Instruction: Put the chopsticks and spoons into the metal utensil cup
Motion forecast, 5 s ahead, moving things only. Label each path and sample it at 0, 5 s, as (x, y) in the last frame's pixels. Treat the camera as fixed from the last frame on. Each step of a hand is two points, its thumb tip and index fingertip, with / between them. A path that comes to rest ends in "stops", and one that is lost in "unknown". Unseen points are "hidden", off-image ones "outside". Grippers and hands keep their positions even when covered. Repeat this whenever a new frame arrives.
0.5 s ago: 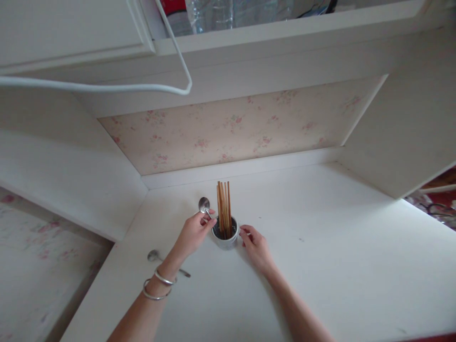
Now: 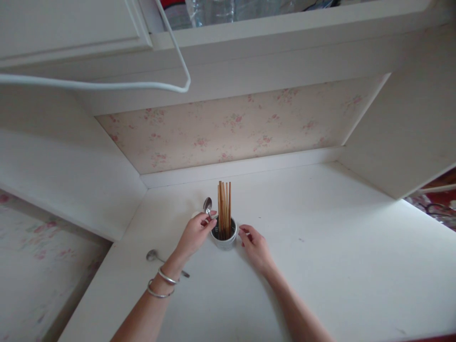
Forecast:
oval metal spoon: (209, 210) (212, 227)
left hand: (217, 219)/(217, 214) (194, 218)/(192, 226)
right hand: (241, 230)/(238, 230) (218, 253)/(228, 224)

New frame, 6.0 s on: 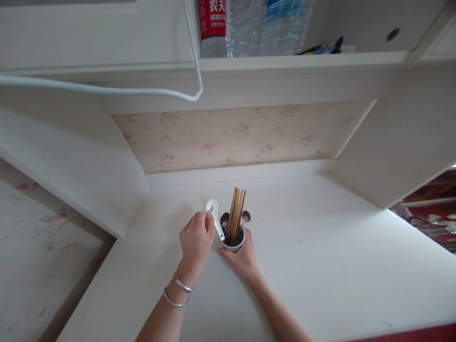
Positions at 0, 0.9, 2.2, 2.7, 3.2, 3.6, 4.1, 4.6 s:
perforated metal utensil cup: (232, 239) (233, 239) (204, 239) (213, 243) (262, 206) (296, 186) stops
bunch of wooden chopsticks: (236, 215) (236, 215) (205, 214) (212, 217) (264, 182) (304, 168) stops
oval metal spoon: (224, 223) (224, 223) (199, 223) (206, 226) (262, 193) (300, 174) hidden hidden
round metal spoon: (244, 221) (244, 221) (212, 217) (219, 219) (271, 188) (311, 173) stops
white ceramic soup spoon: (214, 217) (223, 234) (198, 237) (206, 240) (260, 201) (296, 181) stops
left hand: (209, 215)/(207, 224) (221, 238)/(219, 243) (217, 251)/(210, 232) (220, 257)/(214, 234) (217, 248)/(218, 242) (216, 246)/(217, 246) stops
right hand: (221, 250)/(236, 225) (222, 248)/(234, 227) (221, 264)/(224, 230) (212, 259)/(223, 227) (263, 209)/(273, 198) (295, 186)/(303, 186) (298, 190)/(305, 186) unknown

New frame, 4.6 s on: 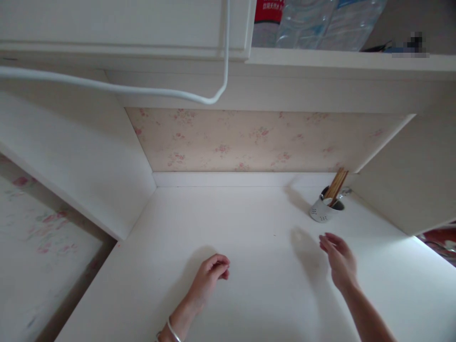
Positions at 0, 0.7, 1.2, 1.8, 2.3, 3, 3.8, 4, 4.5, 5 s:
perforated metal utensil cup: (325, 207) (325, 207) (325, 207) (325, 207) (325, 207) (325, 207) (317, 209) (316, 209) (239, 297) (227, 285)
bunch of wooden chopsticks: (336, 186) (336, 186) (336, 186) (336, 186) (336, 186) (336, 186) (320, 185) (317, 185) (204, 262) (195, 272)
round metal spoon: (344, 193) (344, 193) (344, 193) (344, 193) (344, 193) (344, 193) (329, 192) (326, 192) (216, 253) (187, 287)
white ceramic soup spoon: (328, 201) (328, 201) (328, 201) (328, 201) (328, 201) (328, 201) (320, 200) (319, 200) (227, 271) (195, 264)
left hand: (228, 266)/(229, 266) (225, 266)/(225, 273) (226, 265)/(226, 273) (226, 265)/(227, 272) (226, 266)/(227, 274) (224, 271)/(226, 272) (222, 269)/(224, 270) (223, 266)/(224, 266) (180, 244)/(188, 231) (189, 248)/(194, 240)

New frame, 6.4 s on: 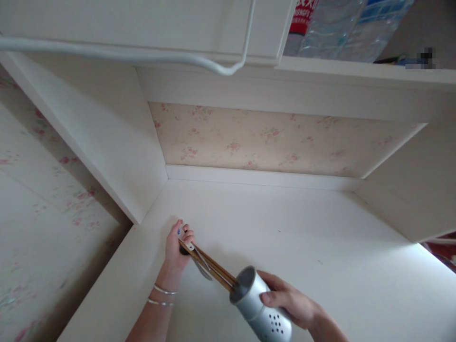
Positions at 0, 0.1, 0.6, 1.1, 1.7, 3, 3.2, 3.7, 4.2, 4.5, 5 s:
perforated metal utensil cup: (261, 306) (262, 298) (267, 278) (266, 272) (262, 259) (265, 275) (265, 275) (265, 275) (264, 273) (265, 274) (256, 236)
bunch of wooden chopsticks: (209, 265) (207, 263) (192, 243) (173, 208) (178, 205) (193, 210) (196, 211) (196, 211) (197, 208) (198, 207) (196, 203)
white ceramic soup spoon: (185, 238) (183, 233) (189, 207) (213, 192) hidden (198, 186) (197, 187) (196, 186) (190, 183) stops
left hand: (183, 222)/(182, 227) (182, 216)/(180, 221) (199, 189)/(196, 193) (216, 193)/(213, 192) (218, 191)/(213, 190) (192, 197)/(188, 199) (195, 194)/(194, 194) (200, 202)/(202, 198) (204, 198)/(195, 198) (204, 196)/(198, 197) (198, 205)/(196, 201)
right hand: (264, 301)/(246, 288) (269, 296)/(249, 273) (272, 269)/(256, 256) (270, 265)/(255, 253) (271, 261)/(254, 250) (268, 262)/(256, 253) (268, 264)/(257, 255) (268, 263)/(256, 253) (267, 261)/(256, 253) (270, 265)/(257, 253) (262, 235)/(256, 226)

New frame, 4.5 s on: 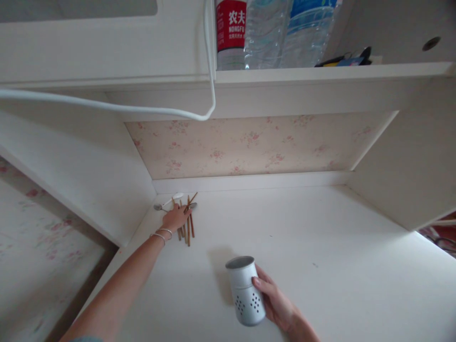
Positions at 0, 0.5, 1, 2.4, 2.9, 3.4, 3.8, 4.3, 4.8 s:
perforated metal utensil cup: (246, 291) (238, 248) (211, 198) (207, 190) stops
bunch of wooden chopsticks: (185, 221) (181, 218) (176, 215) (178, 216) (177, 215) (176, 221) stops
left hand: (191, 209)/(187, 210) (184, 219)/(183, 216) (196, 240)/(198, 230) (185, 239)/(199, 230) (189, 228)/(195, 220) (225, 262)/(228, 265) (229, 264)/(226, 274) stops
right hand: (253, 279)/(242, 265) (244, 247)/(239, 236) (206, 203)/(216, 191) (233, 264)/(232, 261) (235, 262)/(234, 260) (234, 259)/(232, 262) (232, 260)/(231, 266) (230, 262)/(229, 267) (230, 264)/(228, 267)

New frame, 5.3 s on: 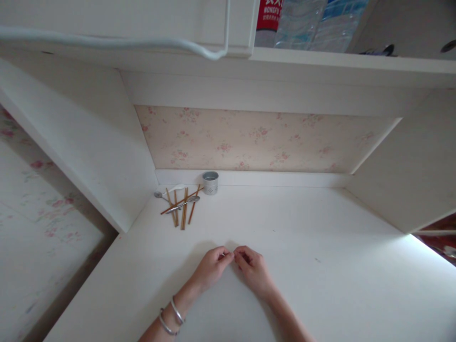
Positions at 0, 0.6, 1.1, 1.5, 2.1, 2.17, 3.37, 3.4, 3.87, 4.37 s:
bunch of wooden chopsticks: (182, 207) (182, 207) (182, 207) (182, 207) (185, 207) (185, 207) (184, 279) (184, 279) (178, 279) (171, 269)
oval metal spoon: (186, 203) (186, 203) (186, 203) (186, 203) (192, 196) (192, 195) (196, 251) (196, 250) (196, 251) (190, 253)
round metal spoon: (162, 198) (162, 198) (162, 198) (162, 198) (161, 194) (161, 194) (158, 239) (159, 240) (154, 240) (153, 244)
white ceramic soup spoon: (177, 187) (177, 187) (177, 187) (177, 187) (180, 187) (180, 186) (187, 234) (188, 234) (185, 233) (180, 233)
left hand: (234, 253)/(231, 262) (234, 253)/(232, 263) (231, 252)/(229, 262) (203, 213)/(197, 202) (194, 196)/(185, 187) (194, 195)/(186, 188) (195, 254)/(193, 239) (196, 255)/(194, 239) (191, 253)/(188, 240) (186, 268)/(181, 283)
right hand: (236, 253)/(233, 257) (236, 254)/(233, 258) (237, 252)/(234, 258) (238, 250)/(235, 257) (241, 247)/(238, 254) (241, 247)/(238, 254) (238, 255)/(234, 260) (238, 255)/(234, 260) (220, 223)/(219, 216) (212, 194)/(216, 188)

